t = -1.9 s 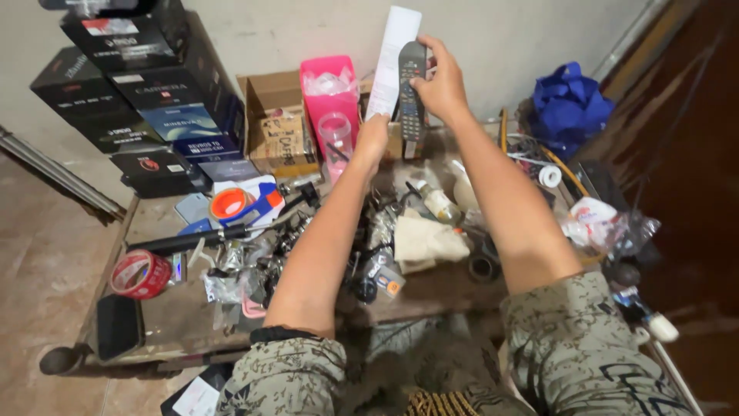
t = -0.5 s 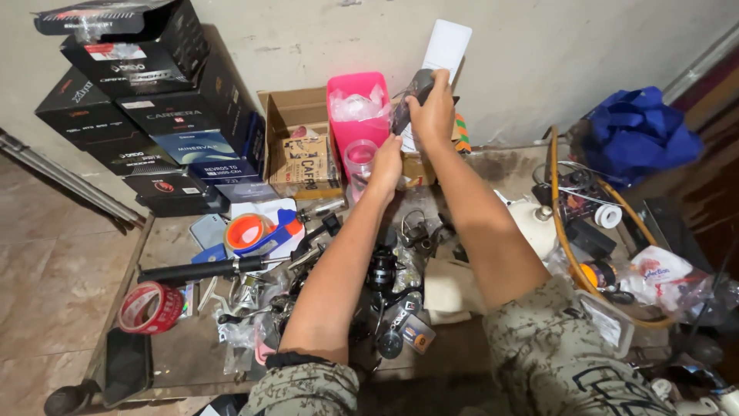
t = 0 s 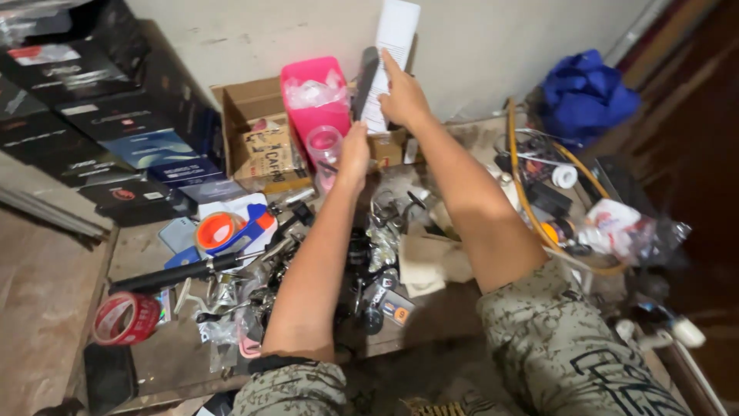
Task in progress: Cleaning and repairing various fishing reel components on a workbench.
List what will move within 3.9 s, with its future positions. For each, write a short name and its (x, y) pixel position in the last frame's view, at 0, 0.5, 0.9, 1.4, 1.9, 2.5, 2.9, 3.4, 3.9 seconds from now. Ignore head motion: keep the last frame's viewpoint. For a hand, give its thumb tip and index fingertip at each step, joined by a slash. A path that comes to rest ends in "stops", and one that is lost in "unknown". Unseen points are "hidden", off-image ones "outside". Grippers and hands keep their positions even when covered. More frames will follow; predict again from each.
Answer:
small clear bottle with white cap: (447, 229) (447, 229) (435, 230) (443, 224) (436, 206) (450, 157) (445, 123) (439, 127) (438, 123)
large white light bulb: (503, 192) (503, 192) (503, 192) (503, 192) (503, 192) (503, 192) (503, 192) (503, 192) (488, 195)
left hand: (363, 122)/(364, 118) (384, 168)/(395, 168) (401, 216)/(402, 210) (409, 222)/(416, 229) (409, 207)/(416, 209) (426, 167)/(423, 158) (418, 153)/(413, 146) (411, 161)/(407, 157) (432, 176)/(427, 169)
right hand: (379, 98)/(386, 48) (417, 161)/(414, 137) (429, 253)/(419, 230) (444, 220)/(438, 201) (437, 216)/(442, 194) (441, 167)/(456, 143) (437, 130)/(452, 109) (449, 141)/(452, 119) (486, 186)/(485, 175)

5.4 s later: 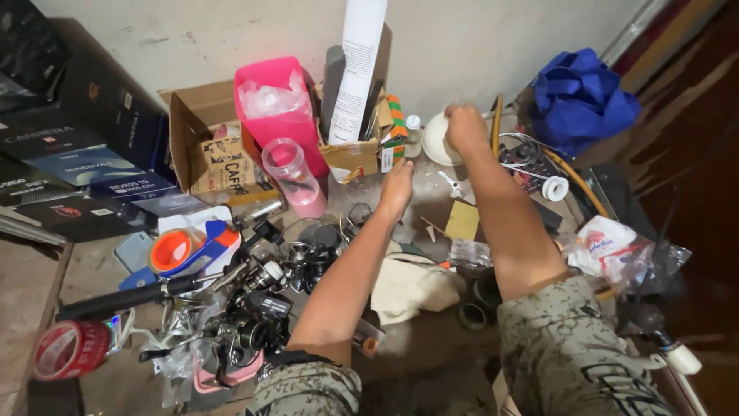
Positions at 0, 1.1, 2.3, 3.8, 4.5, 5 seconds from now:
large white light bulb: (443, 139) (452, 154) stops
white paper scraps: (451, 184) (448, 190) (415, 225) (392, 284) (408, 332) (529, 378)
left hand: (409, 161)/(405, 157) (409, 192)/(408, 185) (401, 218)/(397, 207) (386, 276)/(393, 265) (405, 319)/(399, 299) (504, 351)/(504, 348)
right hand: (454, 125)/(447, 115) (449, 197)/(446, 187) (431, 213)/(423, 208) (411, 284)/(403, 274) (420, 353)/(408, 336) (529, 387)/(530, 380)

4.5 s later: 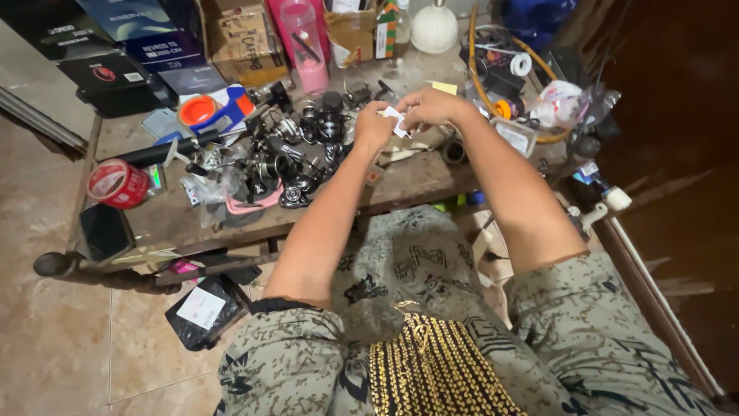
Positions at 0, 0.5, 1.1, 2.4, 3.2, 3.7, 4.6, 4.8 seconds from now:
white paper scraps: (395, 119) (488, 154) (574, 227) hidden hidden hidden hidden hidden
cream cloth rag: (412, 143) (412, 143) (412, 143) (385, 139) (404, 75) (409, 44) (383, 92) (380, 107)
left hand: (393, 118)/(388, 107) (470, 139)/(471, 145) (575, 193)/(573, 199) (394, 109)/(393, 104) (364, 56)/(370, 55) (383, 45)/(387, 51) (383, 84)/(387, 91) (380, 93)/(382, 98)
right hand: (405, 128)/(395, 120) (489, 162)/(489, 160) (575, 223)/(574, 224) (400, 139)/(394, 126) (408, 45)/(401, 43) (402, 45)/(413, 24) (391, 92)/(376, 84) (396, 102)/(376, 98)

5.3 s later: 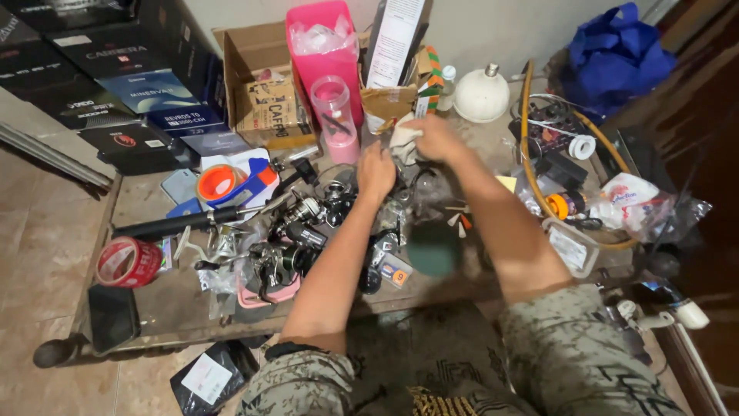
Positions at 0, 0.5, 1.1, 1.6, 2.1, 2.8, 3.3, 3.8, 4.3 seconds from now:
cream cloth rag: (405, 139) (398, 153) (401, 173) (399, 125) (413, 143) (416, 134) (470, 134) (439, 140) (458, 124)
left hand: (384, 145)/(380, 138) (387, 171)/(382, 168) (397, 184)/(390, 184) (379, 151)/(381, 143) (380, 152)/(383, 148) (399, 131)/(392, 136) (411, 130)/(400, 131) (422, 131)/(419, 138) (435, 128)/(421, 129)
right hand: (418, 138)/(400, 127) (395, 171)/(380, 157) (406, 186)/(397, 181) (406, 128)/(393, 118) (427, 157)/(407, 149) (407, 149)/(401, 139) (472, 133)/(465, 131) (444, 163)/(422, 156) (467, 130)/(457, 114)

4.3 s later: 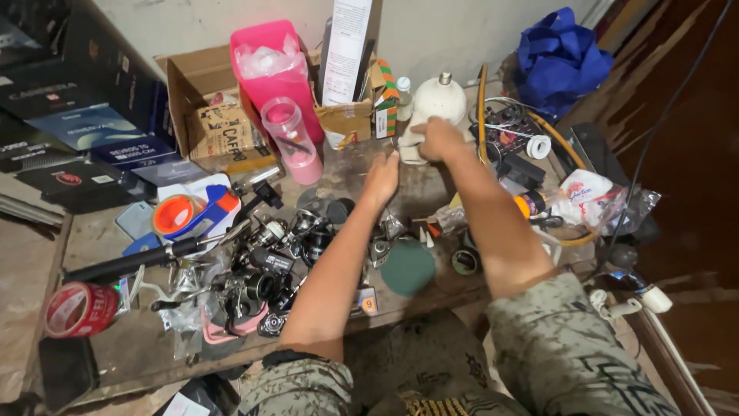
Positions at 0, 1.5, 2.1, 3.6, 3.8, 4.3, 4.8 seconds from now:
cream cloth rag: (418, 143) (358, 176) (363, 182) (359, 272) (379, 264) (419, 242) (434, 260)
left hand: (394, 150)/(382, 151) (329, 175)/(329, 181) (336, 182)/(334, 183) (364, 218)/(362, 211) (359, 214)/(371, 220) (375, 191)/(382, 197) (371, 172)/(377, 173)
right hand: (427, 149)/(416, 134) (347, 186)/(348, 181) (385, 174)/(372, 169) (409, 235)/(386, 217) (417, 221)/(401, 208) (428, 214)/(422, 209) (405, 224)/(407, 213)

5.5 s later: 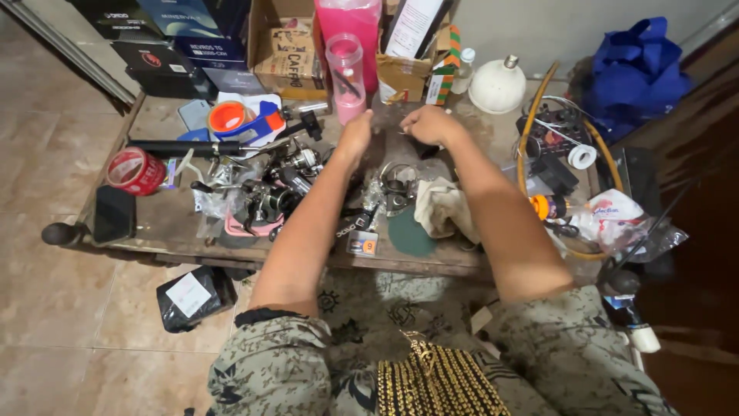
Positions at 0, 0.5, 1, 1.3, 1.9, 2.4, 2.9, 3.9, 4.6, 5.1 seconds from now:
cream cloth rag: (443, 208) (443, 208) (443, 208) (409, 198) (394, 205) (387, 194) stops
blue and orange tape dispenser: (245, 119) (245, 119) (245, 119) (245, 119) (245, 119) (245, 119) (245, 119) (233, 111) (223, 72) (209, 96)
white paper sheet: (251, 102) (251, 102) (251, 102) (251, 102) (251, 102) (251, 102) (251, 102) (251, 102) (248, 108) (229, 112)
left hand: (369, 109)/(379, 120) (382, 118)/(385, 123) (376, 119)/(381, 124) (375, 124)/(381, 127) (354, 135)/(361, 138) (330, 131)/(339, 131) (253, 102)/(267, 102) (220, 112)/(236, 117) (201, 96)/(207, 93) (204, 97)/(203, 108)
right hand: (407, 129)/(403, 126) (423, 140)/(419, 137) (433, 145)/(433, 137) (401, 190)/(413, 181) (409, 179)/(413, 171) (370, 167)/(369, 149) (275, 120)/(270, 104) (252, 121)/(251, 113) (244, 85)/(244, 74) (235, 111)/(230, 100)

